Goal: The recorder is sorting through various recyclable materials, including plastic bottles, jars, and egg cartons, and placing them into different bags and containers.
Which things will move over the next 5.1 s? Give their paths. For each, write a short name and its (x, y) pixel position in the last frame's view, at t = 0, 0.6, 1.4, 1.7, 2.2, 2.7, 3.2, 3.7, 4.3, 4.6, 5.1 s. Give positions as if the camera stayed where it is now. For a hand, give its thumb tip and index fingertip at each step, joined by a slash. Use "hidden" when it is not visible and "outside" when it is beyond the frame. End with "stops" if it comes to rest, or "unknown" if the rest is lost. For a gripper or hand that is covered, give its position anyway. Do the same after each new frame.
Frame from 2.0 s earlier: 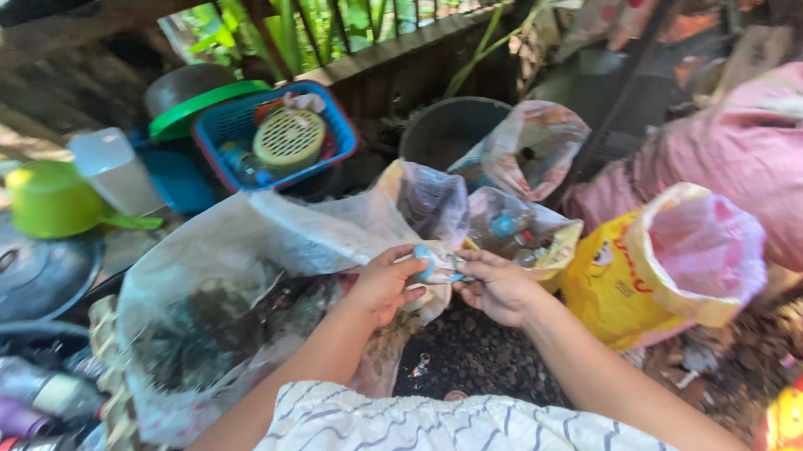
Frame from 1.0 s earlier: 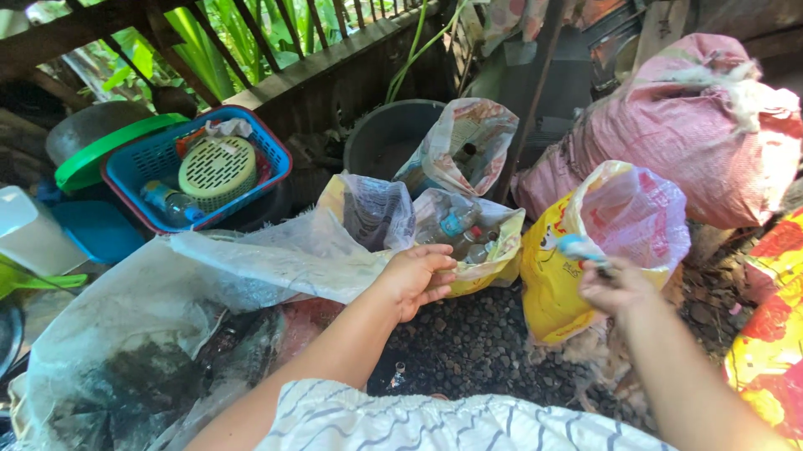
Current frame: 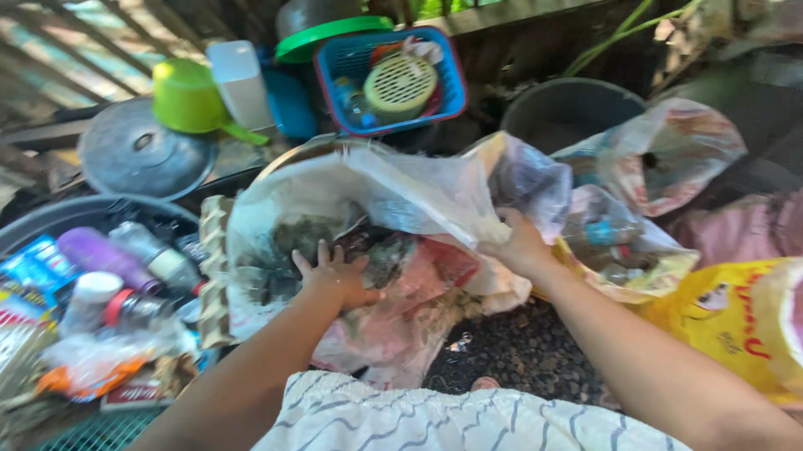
dirty white woven sack: (370, 251) (361, 245) (361, 233) (358, 242) (355, 257) (352, 236) stops
small rusty tin can: hidden hidden hidden hidden (344, 200) (393, 233) (506, 191) (650, 198) (672, 274) (716, 170) hidden
left hand: (380, 299)/(361, 258) (362, 307)/(361, 305) (367, 263)/(367, 238) (354, 255)/(355, 254) (323, 197)/(322, 193) (381, 232)/(380, 237) (478, 178)/(479, 162) (624, 195)/(627, 173) (635, 219)/(635, 208) (594, 206)/(592, 197) (517, 180)/(520, 178)
right hand: (479, 249)/(497, 212) (421, 169)/(430, 158) (426, 181)/(429, 175) (420, 181)/(427, 174) (403, 194)/(410, 166) (395, 220)/(400, 215) (537, 173)/(498, 184) (697, 184)/(643, 184) (683, 270)/(654, 269) outside/(767, 131) (612, 143)/(604, 150)

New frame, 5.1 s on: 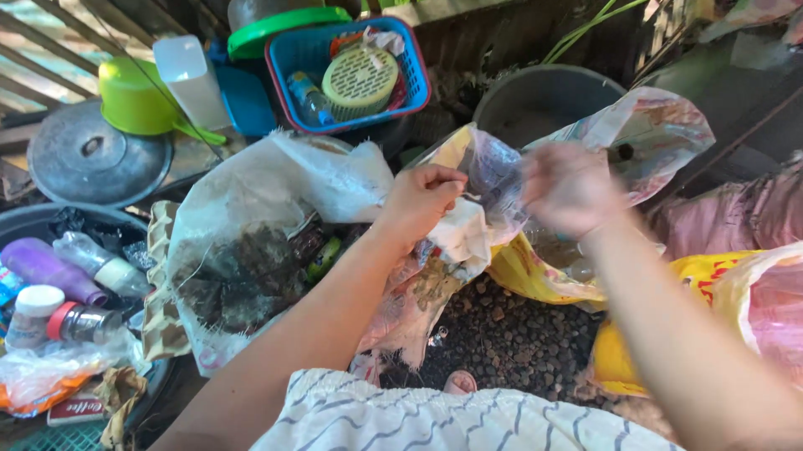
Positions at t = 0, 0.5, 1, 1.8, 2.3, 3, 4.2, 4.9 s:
dirty white woven sack: (307, 251) (307, 251) (318, 233) (305, 223) (312, 229) (302, 250) stops
small dark tin can: hidden hidden hidden hidden hidden (312, 173) (620, 268) (646, 162)
left hand: (459, 186)/(463, 183) (372, 239)/(376, 236) (329, 202)/(331, 201) (318, 244)/(321, 222) (312, 225)/(309, 222) (301, 208)/(296, 196) (614, 257)/(616, 246) (523, 224)/(527, 213)
right hand: (557, 143)/(550, 150) (387, 235)/(380, 237) (361, 231)/(358, 226) (330, 219)/(328, 215) (321, 202)/(322, 199) (353, 143)/(340, 165) (640, 274)/(606, 271) (728, 95)/(698, 104)

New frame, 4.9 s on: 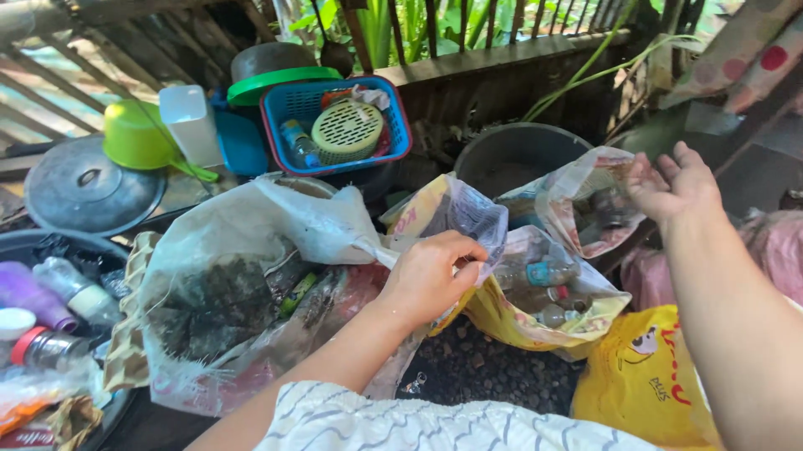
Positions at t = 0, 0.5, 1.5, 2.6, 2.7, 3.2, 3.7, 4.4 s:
dirty white woven sack: (270, 288) (286, 300) (293, 295) (272, 271) (281, 273) (257, 298) (264, 263) (264, 263)
small green bottle: (297, 293) (297, 293) (297, 293) (318, 279) (315, 277) (256, 260) (310, 264) (509, 321)
left hand: (476, 268)/(481, 257) (355, 293)/(354, 289) (245, 319)/(245, 300) (323, 300)/(319, 283) (322, 300)/(321, 281) (282, 272)/(290, 241) (318, 263)/(319, 230) (486, 295)/(495, 278)
right hand: (682, 147)/(656, 154) (425, 246)/(419, 253) (282, 327)/(276, 327) (286, 335)/(283, 330) (287, 334)/(284, 323) (301, 275)/(304, 272) (357, 258)/(361, 248) (554, 323)/(548, 317)

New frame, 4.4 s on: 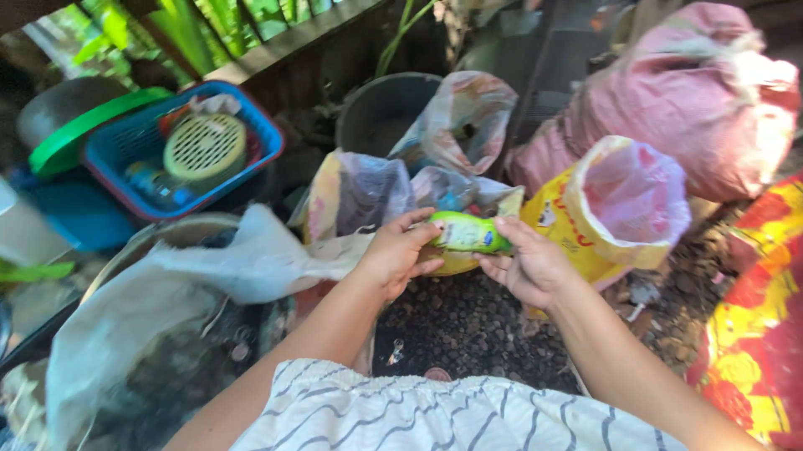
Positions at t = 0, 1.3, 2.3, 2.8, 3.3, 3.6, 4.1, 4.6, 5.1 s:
dirty white woven sack: (201, 326) (201, 326) (201, 326) (201, 326) (223, 336) (230, 322) (233, 313) (229, 325) (228, 320)
small green bottle: (468, 233) (609, 198) (614, 215) hidden hidden hidden hidden hidden hidden
yellow printed sack: (602, 219) (602, 219) (588, 209) (586, 216) (553, 233) stops
left hand: (436, 229)/(436, 213) (556, 180)/(557, 172) (551, 184)/(553, 178) (452, 201)/(456, 194) (221, 267)/(154, 252) (197, 344)/(92, 326) (135, 325)/(111, 308) (112, 334)/(90, 306) (111, 335)/(93, 311)
right hand: (500, 222)/(492, 221) (600, 238)/(600, 231) (545, 272)/(543, 244) (545, 256)/(559, 231) (395, 253)/(392, 245) (297, 308)/(279, 294) (256, 310)/(225, 303) (205, 296)/(189, 295) (214, 353)/(196, 314)

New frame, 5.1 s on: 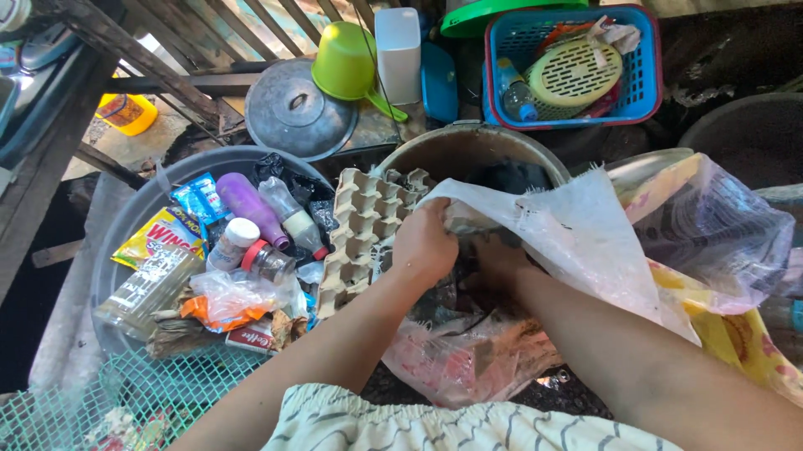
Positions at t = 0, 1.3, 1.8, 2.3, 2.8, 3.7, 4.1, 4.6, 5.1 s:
dirty white woven sack: (508, 282) (552, 300) (596, 330) (696, 324) outside outside outside outside (564, 284)
red and white toothbrush with small tube: hidden (581, 224) (692, 347) outside outside outside hidden hidden hidden
left hand: (446, 233)/(444, 202) (490, 176)/(482, 135) (515, 221)/(495, 184) (587, 180)/(574, 132) outside outside outside (784, 214)/(801, 126) (467, 239)/(454, 177)
right hand: (466, 288)/(472, 243) (587, 250)/(577, 238) (684, 346)/(662, 339) outside outside outside outside outside (557, 311)/(545, 287)

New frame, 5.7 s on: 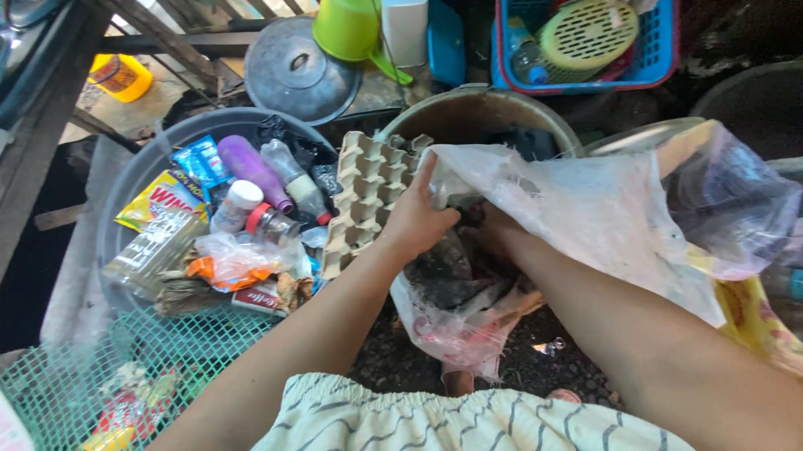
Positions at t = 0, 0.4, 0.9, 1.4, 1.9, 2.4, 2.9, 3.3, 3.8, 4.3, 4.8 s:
dirty white woven sack: (514, 244) (516, 252) (518, 247) (521, 248) (510, 264) (502, 264) (508, 269) stops
dirty clear plastic wrapper: hidden hidden hidden hidden (514, 229) (554, 213) (564, 233) (586, 241) (615, 236) (703, 255) outside
left hand: (452, 217)/(427, 149) (455, 220)/(432, 156) (458, 208)/(434, 144) (466, 206)/(443, 144) (462, 182)/(442, 127) (471, 194)/(458, 140) (529, 213)/(529, 190) (544, 228)/(553, 208) (567, 210)/(581, 203) (703, 240)/(691, 239) outside
right hand: (465, 235)/(472, 214) (459, 259)/(465, 221) (463, 227)/(471, 214) (468, 246)/(474, 228) (506, 227)/(503, 217) (564, 197)/(536, 204) (578, 218)/(546, 226) (609, 226)/(561, 230) (622, 230)/(617, 218) (699, 270)/(706, 254) outside

